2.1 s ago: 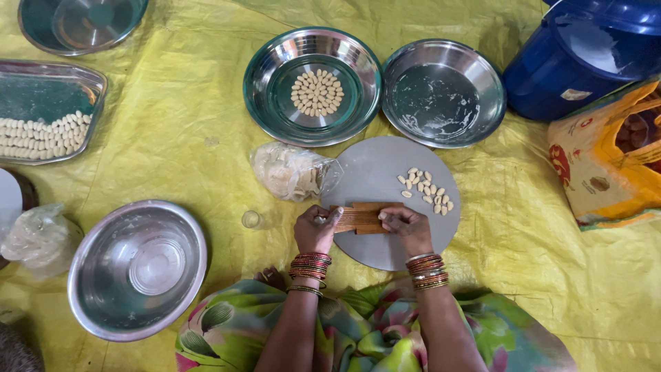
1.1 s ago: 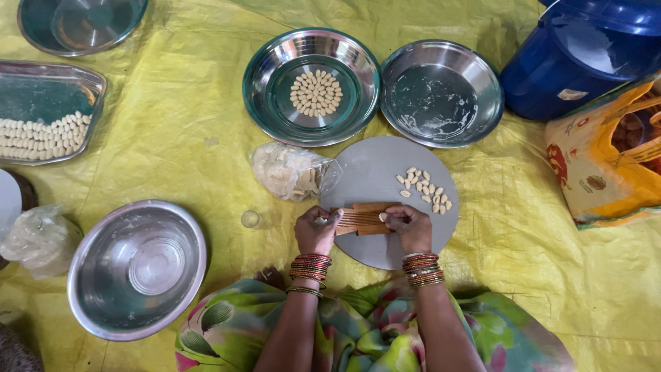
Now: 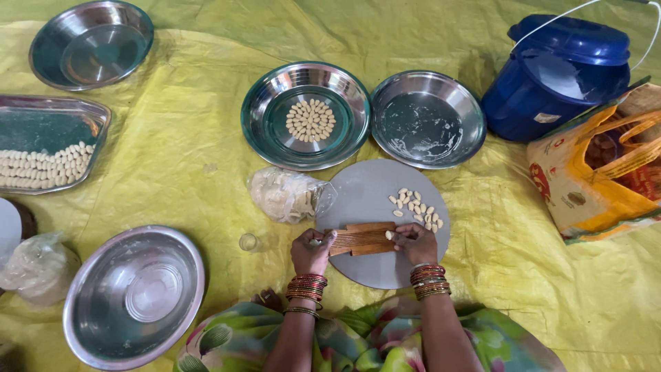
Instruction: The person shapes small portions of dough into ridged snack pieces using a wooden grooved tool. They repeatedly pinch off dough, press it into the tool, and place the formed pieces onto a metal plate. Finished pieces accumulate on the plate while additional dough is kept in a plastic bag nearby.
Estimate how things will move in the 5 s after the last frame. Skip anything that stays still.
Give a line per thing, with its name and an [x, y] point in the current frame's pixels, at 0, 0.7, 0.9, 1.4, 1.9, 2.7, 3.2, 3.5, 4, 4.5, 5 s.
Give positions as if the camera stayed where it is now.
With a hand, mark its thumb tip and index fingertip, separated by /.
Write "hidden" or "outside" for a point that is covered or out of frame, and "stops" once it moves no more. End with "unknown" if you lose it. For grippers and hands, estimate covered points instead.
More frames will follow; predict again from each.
palm-sized dough lump: [316, 242] hidden hidden hidden [347, 271] [351, 266] [349, 262] [345, 259] hidden hidden hidden
small dough piece: [389, 235] [398, 235] [400, 232] [403, 223] [406, 214] stops
left hand: [333, 231]/[326, 240] [326, 231]/[317, 239] [323, 231]/[316, 239] [323, 228]/[321, 227] [350, 230]/[353, 230] [358, 238]/[352, 220] [350, 236]/[352, 221] [341, 227]/[350, 229] [320, 233]/[313, 230] [321, 237]/[311, 233] [327, 237]/[316, 236]
right hand: [392, 234]/[397, 232] [402, 224]/[398, 227] [389, 231]/[399, 226] [408, 225]/[408, 209] [353, 262]/[346, 252] [366, 242]/[359, 235] [394, 223]/[390, 219] [398, 222]/[394, 219] [393, 221]/[391, 221] [388, 222]/[385, 225] [388, 225]/[382, 225]

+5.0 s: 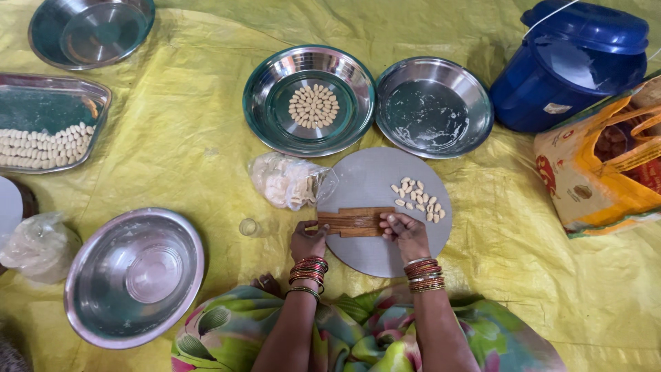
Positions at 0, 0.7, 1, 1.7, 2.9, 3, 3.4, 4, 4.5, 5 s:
palm-sized dough lump: hidden [317, 227] [316, 228] [320, 230] [321, 232] [321, 232] [321, 232] [319, 233] [316, 231] [326, 238]
small dough piece: [391, 219] hidden hidden hidden [376, 223] [377, 223] [380, 223] [386, 223] [390, 223] [396, 226]
left hand: [327, 227]/[316, 226] [333, 214]/[328, 225] [332, 213]/[327, 225] [336, 216]/[331, 226] [338, 218]/[332, 230] [338, 218]/[331, 229] [336, 219]/[331, 229] [336, 219]/[330, 230] [330, 219]/[326, 227] [323, 220]/[316, 228]
right hand: [389, 217]/[383, 217] [404, 227]/[398, 217] [400, 219]/[400, 217] [390, 220]/[385, 217] [376, 224]/[379, 219] [376, 223]/[379, 219] [383, 224]/[383, 218] [391, 223]/[391, 220] [396, 223]/[395, 222] [410, 219]/[400, 220]

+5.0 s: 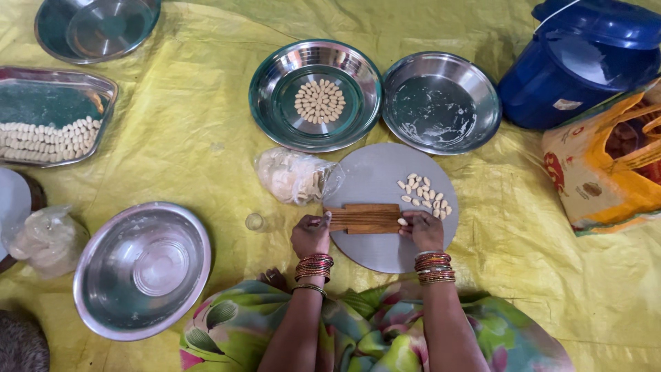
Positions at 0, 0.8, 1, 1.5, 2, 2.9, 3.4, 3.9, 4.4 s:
palm-sized dough lump: [331, 233] [347, 244] [355, 252] [361, 251] [363, 246] [327, 224] stops
small dough piece: [402, 221] [419, 210] stops
small dough piece: hidden hidden hidden hidden [369, 222] [398, 211] stops
left hand: [328, 214]/[321, 223] [350, 211]/[351, 210] [357, 214]/[354, 210] [362, 221]/[360, 207] [369, 229]/[366, 200] [339, 217]/[339, 215] [328, 220]/[321, 212] [332, 220]/[319, 218] [348, 215]/[340, 224]
right hand: [416, 214]/[405, 215] [384, 225]/[385, 210] [365, 248]/[360, 228] [369, 236]/[366, 230] [375, 222]/[369, 216] [400, 210]/[401, 204] [401, 206]/[398, 208] [401, 206]/[395, 208] [398, 210]/[397, 202]

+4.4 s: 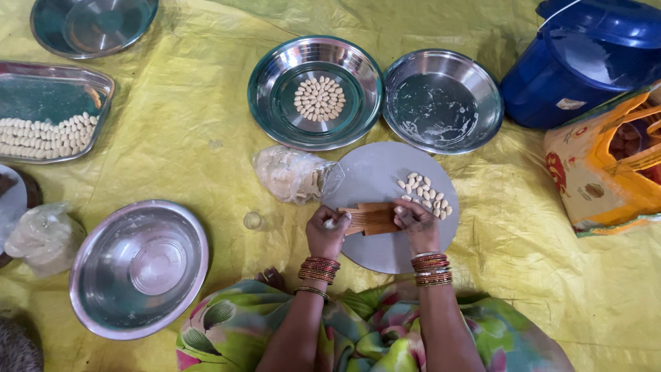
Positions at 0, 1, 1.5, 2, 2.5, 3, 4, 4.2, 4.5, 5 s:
palm-sized dough lump: [329, 223] [327, 228] [326, 226] [326, 226] [326, 226] hidden hidden hidden hidden [338, 235]
small dough piece: [399, 211] [368, 220] [370, 221] [375, 220] [378, 219] [380, 218] [409, 216] [416, 215] [426, 214] [426, 214]
left hand: [348, 215]/[339, 223] [343, 218]/[332, 226] [342, 217]/[331, 226] [341, 217]/[330, 224] [341, 217]/[330, 224] [339, 218]/[329, 224] [321, 211]/[318, 223] [317, 212]/[315, 227] [325, 219]/[321, 225] [331, 206]/[338, 202]
right hand: [398, 209]/[397, 202] [369, 221]/[370, 215] [372, 221]/[373, 216] [382, 223]/[379, 216] [386, 222]/[383, 216] [384, 220]/[387, 220] [406, 213]/[407, 208] [430, 212]/[433, 206] [385, 217]/[385, 210] [356, 239]/[354, 215]

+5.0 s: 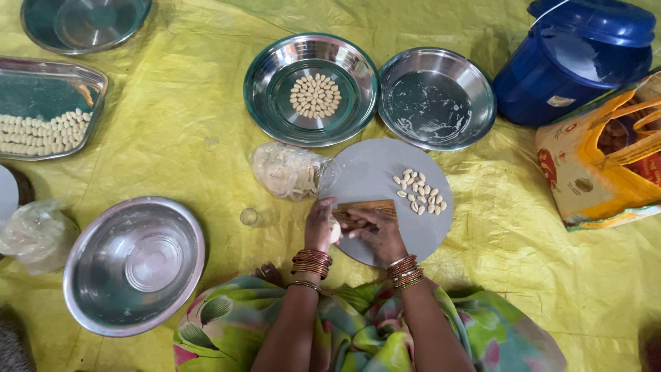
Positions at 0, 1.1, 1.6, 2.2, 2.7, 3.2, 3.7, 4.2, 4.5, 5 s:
palm-sized dough lump: [335, 231] [354, 235] [359, 242] [317, 221] hidden hidden hidden hidden hidden hidden
left hand: [328, 202]/[334, 199] [358, 213]/[355, 197] [366, 226]/[359, 198] [326, 212]/[325, 214] [329, 214]/[328, 213] [320, 214]/[315, 207] [322, 217]/[310, 211] [327, 218]/[315, 216] [329, 216]/[318, 218] [334, 212]/[329, 209]
right hand: [352, 235]/[350, 211] [367, 221]/[361, 213] [390, 204]/[391, 198] [390, 206]/[392, 202] [393, 204]/[392, 204] [405, 197]/[392, 206] [392, 210]/[393, 206] [397, 207]/[392, 202] [398, 206]/[396, 201] [393, 208]/[392, 201]

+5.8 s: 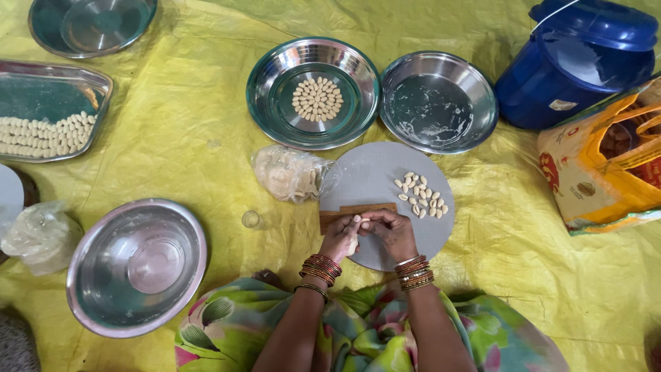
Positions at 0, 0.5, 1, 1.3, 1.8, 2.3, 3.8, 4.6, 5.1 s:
palm-sized dough lump: [352, 245] [351, 244] [345, 237] [341, 241] hidden hidden [325, 227] stops
small dough piece: [365, 220] [367, 222] [388, 207] [393, 206] [393, 211] [390, 211] [377, 219] [383, 218] [386, 218]
left hand: [359, 218]/[367, 223] [360, 224]/[363, 229] [353, 222]/[354, 224] [342, 221]/[347, 228] [328, 219]/[310, 218] [333, 220]/[318, 231] [342, 216]/[333, 229] stops
right hand: [367, 224]/[365, 215] [369, 227]/[367, 218] [391, 209]/[391, 202] [394, 208]/[395, 201] [391, 208]/[390, 204] [390, 212]/[390, 206] [377, 220]/[379, 216] [388, 218]/[387, 217] [391, 219]/[393, 219]

